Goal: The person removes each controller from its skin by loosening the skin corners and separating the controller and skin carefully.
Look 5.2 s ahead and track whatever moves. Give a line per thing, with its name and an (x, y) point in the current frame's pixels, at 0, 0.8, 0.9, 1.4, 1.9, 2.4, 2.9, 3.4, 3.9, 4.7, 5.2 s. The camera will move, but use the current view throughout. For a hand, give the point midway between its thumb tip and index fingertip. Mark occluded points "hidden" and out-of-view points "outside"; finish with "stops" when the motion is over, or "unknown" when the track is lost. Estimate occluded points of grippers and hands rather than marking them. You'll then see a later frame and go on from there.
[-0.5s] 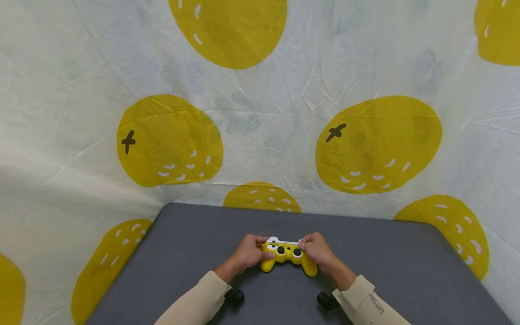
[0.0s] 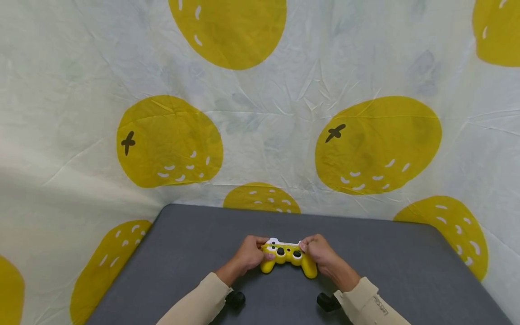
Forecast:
right hand: (307, 251) (304, 256) (304, 257) (305, 257) (298, 252) (292, 251) (293, 251) (291, 252) (290, 259) (290, 255) (311, 254)

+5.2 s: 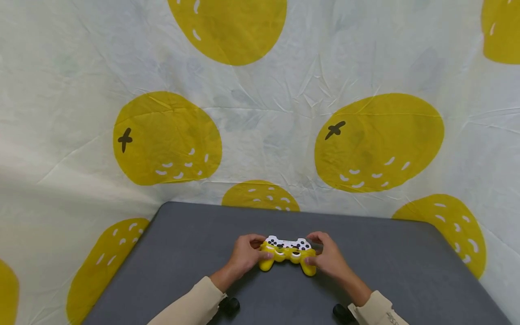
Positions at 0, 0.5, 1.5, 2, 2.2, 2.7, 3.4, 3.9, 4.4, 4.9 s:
left hand: (275, 249) (275, 252) (275, 255) (276, 258) (276, 262) (275, 263) (273, 268) (274, 264) stops
right hand: (311, 252) (314, 262) (315, 266) (314, 265) (313, 268) (314, 271) (313, 271) (314, 269) (316, 270) (313, 265)

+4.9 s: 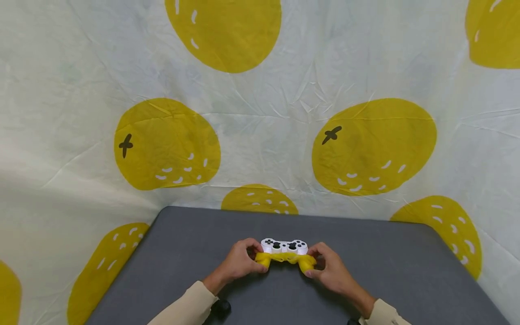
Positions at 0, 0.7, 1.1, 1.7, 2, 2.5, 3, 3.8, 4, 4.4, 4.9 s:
yellow silicone controller skin: (286, 258) (287, 258) (286, 257) (285, 260) (285, 260) (285, 261) (286, 262) (285, 267) stops

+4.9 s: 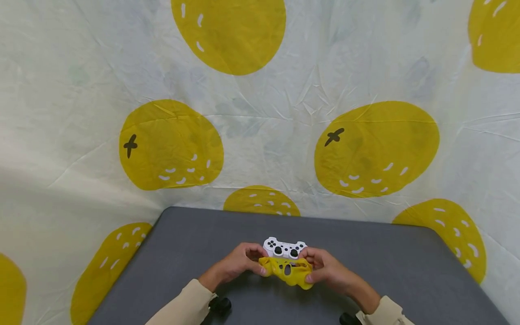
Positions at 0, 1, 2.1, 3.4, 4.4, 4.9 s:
right hand: (306, 273) (305, 264) (302, 268) (305, 260) stops

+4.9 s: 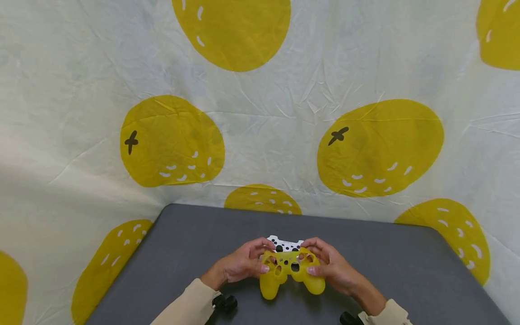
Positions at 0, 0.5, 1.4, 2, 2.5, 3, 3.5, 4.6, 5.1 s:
yellow silicone controller skin: (289, 266) (283, 272) (283, 267) (286, 257) (290, 253) (299, 247) (311, 243) (331, 245) (340, 246)
left hand: (279, 259) (280, 260) (274, 255) (273, 246) (276, 241) (285, 235) (297, 233) (316, 237) (326, 241)
right hand: (308, 259) (305, 264) (308, 261) (312, 255) (316, 250) (325, 242) (336, 238) (354, 237) (361, 238)

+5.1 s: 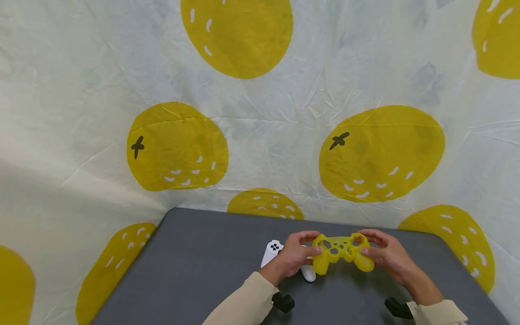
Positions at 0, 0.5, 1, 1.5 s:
right hand: (363, 241) (366, 244) (368, 247) (370, 250)

